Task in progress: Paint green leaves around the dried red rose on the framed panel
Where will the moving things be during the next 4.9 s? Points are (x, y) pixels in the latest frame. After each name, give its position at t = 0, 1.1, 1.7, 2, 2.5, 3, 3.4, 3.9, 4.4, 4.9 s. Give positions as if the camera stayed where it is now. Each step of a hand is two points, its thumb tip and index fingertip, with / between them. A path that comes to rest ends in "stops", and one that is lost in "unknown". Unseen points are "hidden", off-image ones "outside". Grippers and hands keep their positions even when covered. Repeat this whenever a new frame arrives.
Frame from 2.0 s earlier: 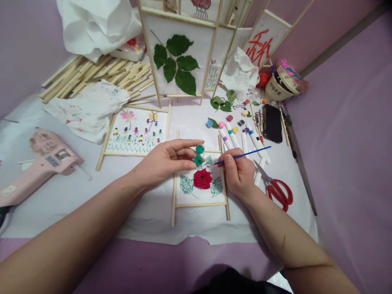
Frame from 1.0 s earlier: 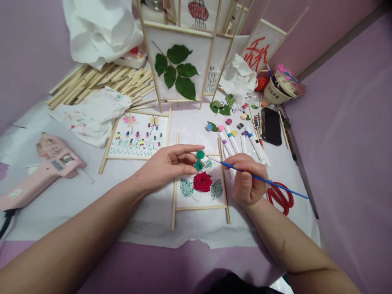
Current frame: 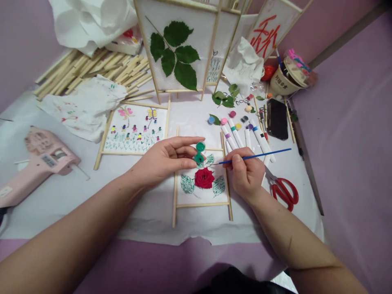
blue paintbrush: (251, 157) (248, 154) (246, 156) (246, 155) (248, 154) (250, 156) (247, 157) (242, 157) (245, 161) (247, 166)
right hand: (235, 156)/(225, 164) (231, 154)/(224, 161) (230, 156)/(223, 166) (230, 155)/(224, 165) (232, 153)/(225, 161) (231, 156)/(224, 165) (229, 157)/(222, 165) (228, 157)/(220, 165) (227, 161)/(220, 165) (227, 166)/(220, 167)

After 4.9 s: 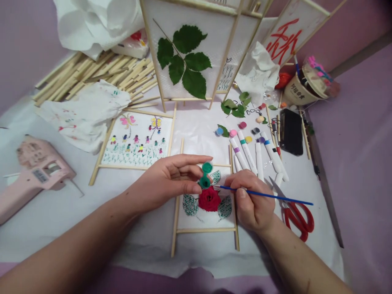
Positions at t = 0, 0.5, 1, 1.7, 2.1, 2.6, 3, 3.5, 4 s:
blue paintbrush: (262, 194) (259, 194) (265, 193) (263, 184) (262, 183) (265, 182) (262, 183) (263, 184) (264, 187)
right hand: (237, 190)/(230, 192) (235, 189)/(229, 192) (238, 188)/(231, 191) (239, 180)/(229, 183) (239, 179)/(230, 183) (240, 178)/(231, 182) (238, 180)/(230, 184) (239, 180)/(231, 185) (241, 182)/(232, 187)

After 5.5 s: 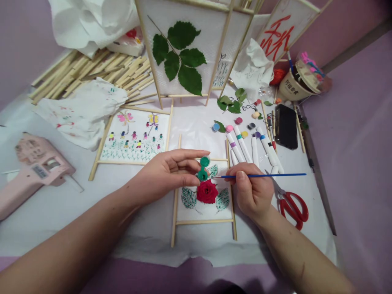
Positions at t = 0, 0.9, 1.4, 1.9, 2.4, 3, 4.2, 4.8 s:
blue paintbrush: (258, 176) (260, 175) (259, 176) (261, 175) (263, 175) (267, 173) (270, 174) (369, 194)
right hand: (237, 173)/(228, 179) (238, 172)/(229, 178) (236, 173)/(227, 179) (236, 173)/(228, 179) (239, 171)/(229, 178) (245, 169)/(234, 176) (246, 169)/(234, 175) (321, 181)/(288, 169)

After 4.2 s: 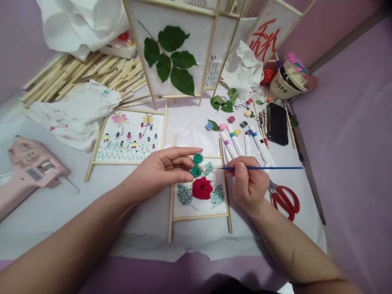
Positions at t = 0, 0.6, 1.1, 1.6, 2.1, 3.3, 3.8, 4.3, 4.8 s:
blue paintbrush: (259, 168) (331, 176) hidden (272, 192) (266, 187) (248, 168) stops
small green paint pot with flip lid: (197, 166) (195, 163) (195, 163) (194, 165) (195, 165) (191, 159) stops
left hand: (197, 179)/(201, 152) (195, 176)/(199, 149) (196, 178)/(200, 150) (195, 178)/(200, 153) (196, 178)/(201, 153) (192, 171)/(195, 146) stops
right hand: (237, 165)/(227, 170) (295, 169)/(268, 160) unknown

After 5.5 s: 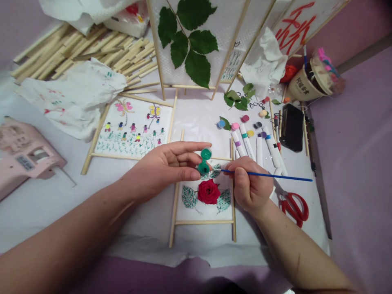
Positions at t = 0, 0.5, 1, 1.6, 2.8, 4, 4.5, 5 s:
blue paintbrush: (263, 175) (266, 176) (261, 175) (264, 177) (295, 218) (266, 181) stops
small green paint pot with flip lid: (205, 163) (205, 163) (204, 163) (205, 163) (208, 171) (205, 164) stops
left hand: (204, 175)/(210, 147) (205, 176)/(209, 147) (205, 176)/(209, 147) (204, 176)/(209, 147) (209, 187)/(216, 158) (206, 177)/(211, 148) stops
right hand: (236, 171)/(226, 174) (237, 171)/(227, 175) (235, 171)/(227, 176) (235, 173)/(227, 178) (260, 207)/(245, 191) (235, 175)/(226, 177) stops

